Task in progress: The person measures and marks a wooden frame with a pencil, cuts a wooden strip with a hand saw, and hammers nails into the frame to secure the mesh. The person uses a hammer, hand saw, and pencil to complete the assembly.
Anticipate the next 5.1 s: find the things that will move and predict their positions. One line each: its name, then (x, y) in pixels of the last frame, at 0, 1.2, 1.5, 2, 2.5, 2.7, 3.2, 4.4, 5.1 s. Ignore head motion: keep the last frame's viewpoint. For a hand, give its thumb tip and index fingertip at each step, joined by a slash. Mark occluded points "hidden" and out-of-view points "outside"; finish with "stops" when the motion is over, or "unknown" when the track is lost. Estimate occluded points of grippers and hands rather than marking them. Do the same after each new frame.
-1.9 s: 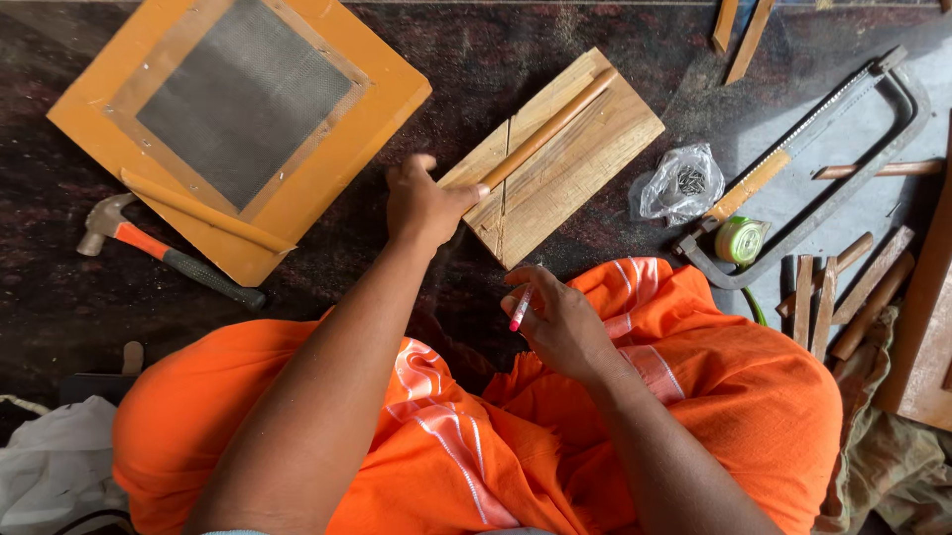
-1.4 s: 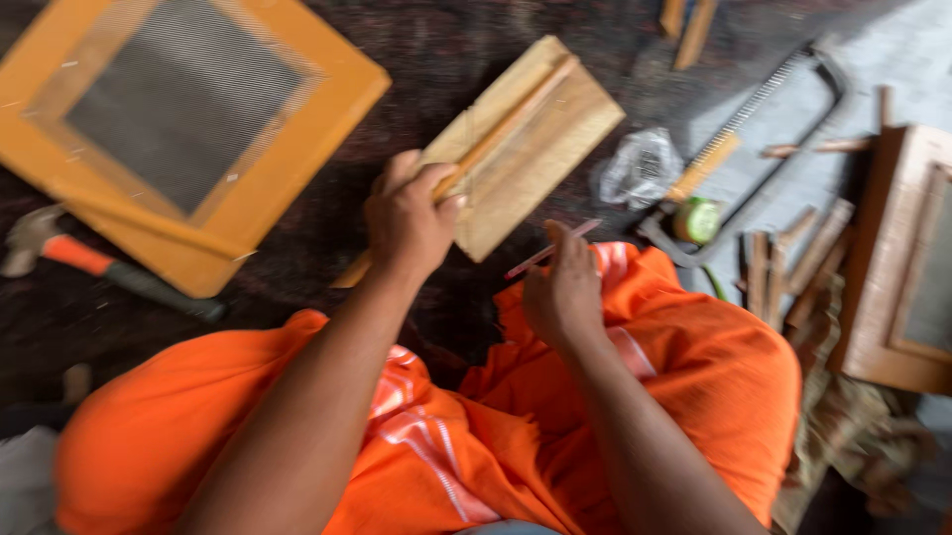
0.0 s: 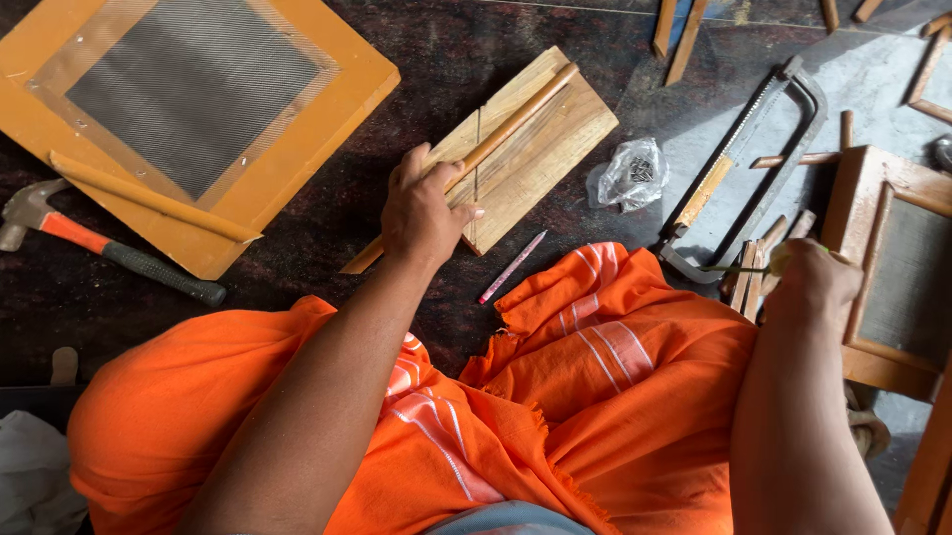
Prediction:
green tape measure: (788, 259) (797, 304) stops
metal hacksaw: (747, 171) (753, 182) (745, 180) (716, 191) (739, 183) (737, 176) (745, 171) (775, 150) (505, 145)
wooden beading strip: (461, 168) (461, 166) (462, 164) (460, 157) (469, 159) (467, 158) (472, 160) (477, 143) (479, 137)
left hand: (477, 214)/(456, 166) (473, 206)/(457, 164) (474, 206)/(456, 163) (468, 197)/(454, 155) (478, 201)/(459, 155) (478, 200)/(458, 155) (482, 205)/(465, 157) (482, 190)/(472, 140) (487, 181)/(476, 130)
right hand: (798, 236)/(809, 239) (721, 254)/(738, 261) (714, 252)/(728, 260) (705, 248)/(714, 258) (714, 254)/(722, 263) (718, 254)/(725, 263) (721, 244)/(722, 251) (776, 203)/(746, 215) (540, 225)/(523, 215)

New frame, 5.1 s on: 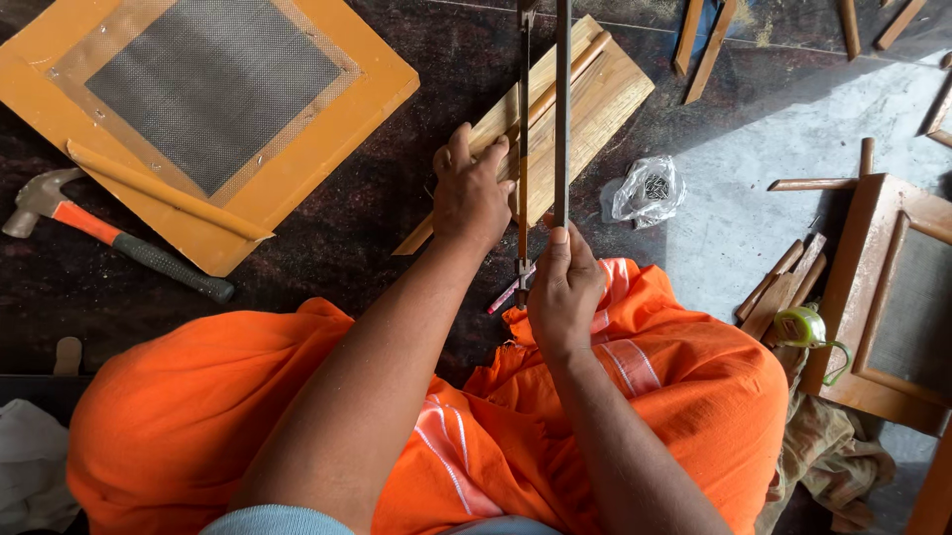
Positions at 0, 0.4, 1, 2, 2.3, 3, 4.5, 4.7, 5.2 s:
metal hacksaw: (544, 141) (543, 139) (547, 154) (546, 110) (542, 165) (554, 158) (541, 113) (532, 82) (542, 131)
wooden beading strip: (503, 143) (506, 145) (506, 139) (506, 130) (501, 133) (505, 122) (502, 103) (500, 100) (494, 109)
left hand: (507, 186)/(500, 137) (515, 185)/(505, 136) (515, 181)/(505, 132) (514, 177)/(506, 130) (514, 172)/(506, 126) (516, 162)/(503, 115) (513, 153)/(502, 107) stops
right hand: (561, 229)/(544, 219) (553, 227)/(540, 218) (562, 239)/(546, 234) (564, 212)/(548, 223) (561, 247)/(550, 248) (571, 252)/(560, 244) (569, 206)/(571, 182) (562, 192)/(564, 168) (572, 225)/(573, 198)

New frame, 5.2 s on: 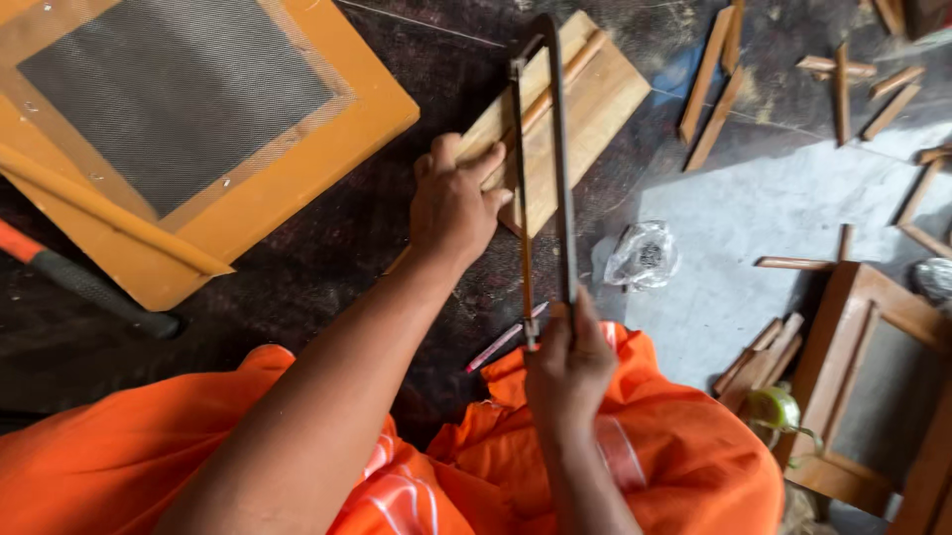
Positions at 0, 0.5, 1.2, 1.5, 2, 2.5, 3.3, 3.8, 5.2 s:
metal hacksaw: (546, 186) (552, 156) (539, 172) (539, 111) (539, 147) (542, 173) (543, 103) (539, 86) (744, 313)
wooden beading strip: (495, 150) (505, 132) (488, 133) (494, 134) (491, 139) (489, 138) (495, 128) (491, 130) (283, 202)
left hand: (509, 192)/(501, 145) (508, 183)/(502, 135) (507, 187)/(497, 134) (505, 179)/(495, 127) (503, 180)/(491, 129) (503, 180)/(493, 127) (503, 178)/(489, 125) (505, 182)/(489, 130) (291, 219)/(261, 191)
right hand: (566, 287)/(568, 257) (568, 248)/(573, 223) (562, 276)/(568, 249) (561, 223)/(554, 206) (561, 260)/(561, 231) (560, 269)/(563, 246) (557, 216)/(554, 199) (565, 163)/(564, 145) (750, 368)/(734, 348)

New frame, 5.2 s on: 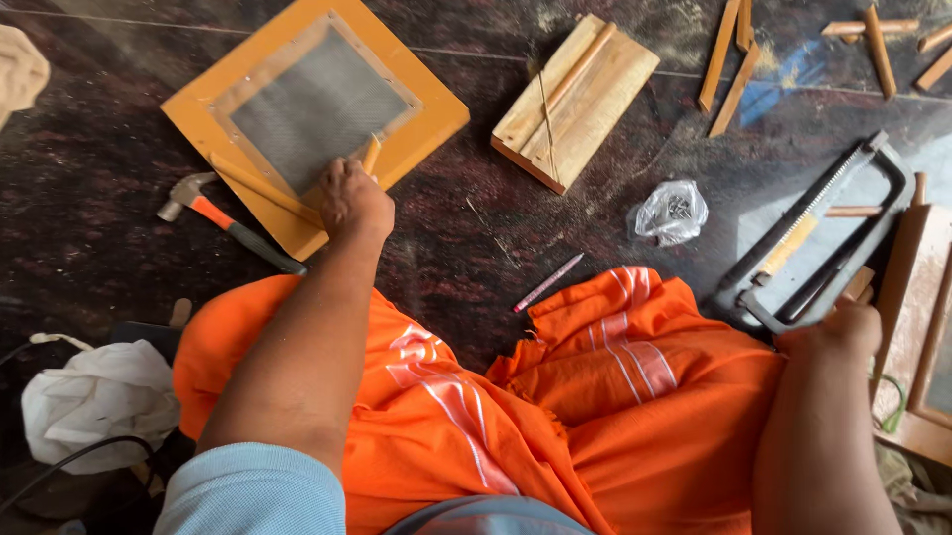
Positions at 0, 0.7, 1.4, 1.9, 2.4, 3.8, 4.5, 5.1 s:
metal hacksaw: (821, 235) (803, 227) stops
wooden beading strip: (366, 166) (411, 242) (389, 240) (415, 136) (412, 123) stops
orange and black claw hammer: (229, 224) (229, 224) (229, 224) (229, 224) (187, 241) (780, 252) (806, 217) (768, 217)
yellow wooden frame with mesh: (317, 116) (344, 167) (363, 159) (354, 163) stops
clear plastic bag of nails: (669, 213) (669, 213) (669, 213) (669, 213) (669, 213) (669, 213) (648, 232) (625, 249)
left hand: (373, 181)/(355, 166) (424, 254)/(415, 231) (427, 247)/(438, 225) (387, 130)/(408, 96) (213, 254)/(191, 270) (668, 220)/(680, 213) (639, 222)/(637, 233) (594, 236)/(591, 244)
right hand: (841, 295)/(824, 280) (799, 267)/(799, 271) (654, 259)/(660, 254) (632, 259)/(641, 255) (609, 254)/(617, 249) (662, 269)/(661, 269) (708, 261)/(712, 242) (689, 260)/(686, 247)

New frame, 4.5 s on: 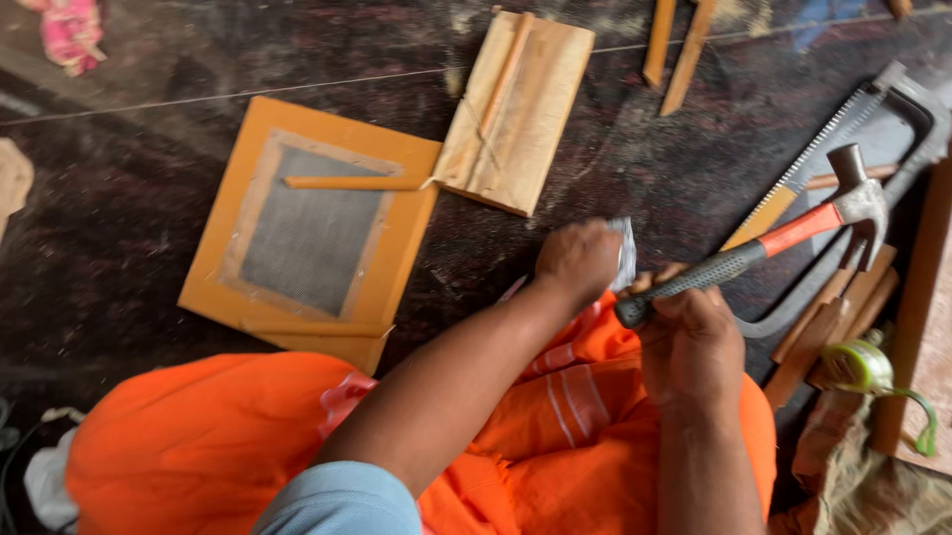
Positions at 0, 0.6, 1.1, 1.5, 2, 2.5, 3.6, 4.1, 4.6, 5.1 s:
wooden beading strip: (357, 183) (357, 183) (357, 183) (357, 183) (323, 156) (320, 177) (247, 156) (252, 151) (214, 181) (214, 181)
orange and black claw hammer: (762, 248) (721, 250) (703, 240) (656, 211) (439, 273) (412, 304) (412, 304) (412, 304) (411, 291) (144, 193)
clear plastic bag of nails: (619, 253) (595, 275) (607, 268) (566, 257) stops
left hand: (607, 244)/(608, 255) (560, 266)/(559, 274) (590, 248)/(588, 249) (500, 231)/(506, 229) (281, 159)/(284, 158) (172, 119)/(175, 117) (310, 182)/(305, 173) (326, 203)/(332, 197) (209, 164)/(201, 162) (187, 204)/(175, 202)
right hand: (668, 299)/(670, 278) (654, 292)/(649, 277) (645, 286)/(639, 270) (634, 290)/(630, 266) (488, 322)/(506, 316) (398, 197)/(397, 164) (399, 163)/(408, 159) (424, 174)/(433, 164) (507, 340)/(520, 316) (297, 208)/(281, 161)

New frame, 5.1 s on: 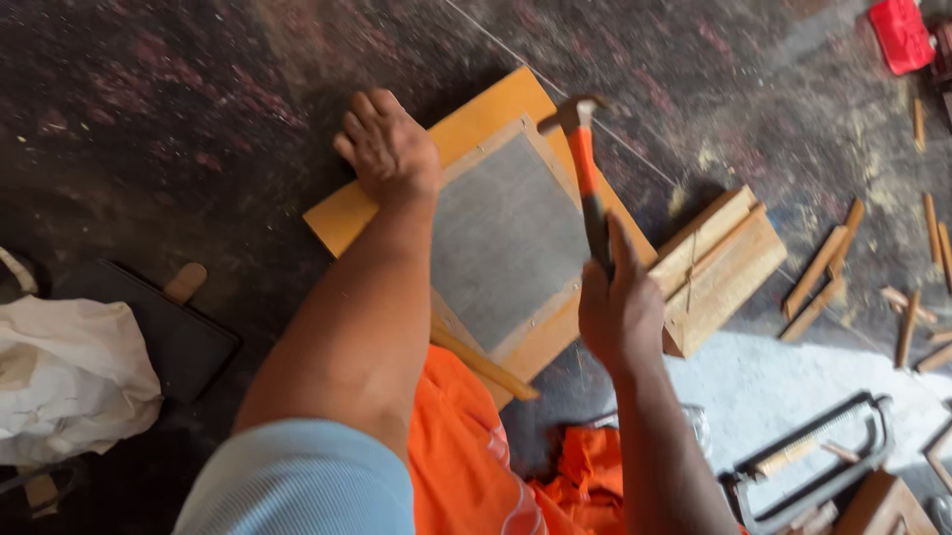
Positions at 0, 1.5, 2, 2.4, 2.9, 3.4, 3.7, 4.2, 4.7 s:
orange and black claw hammer: (591, 198) (660, 222) (641, 222) (637, 271) (649, 290) (664, 330) (649, 285) (643, 285) (651, 320)
left hand: (398, 117)/(380, 101) (411, 118)/(394, 94) (414, 129)/(391, 94) (411, 128)/(395, 99) (410, 128)/(392, 94) (414, 127)/(396, 93) (412, 126)/(399, 97) stops
right hand: (599, 266)/(619, 217) (630, 282)/(652, 233) (619, 277)/(633, 231) (633, 324)/(647, 277) (643, 346)/(659, 303) (659, 387)/(680, 341) (635, 338)/(657, 293) (637, 337)/(655, 289) (650, 371)/(664, 322)

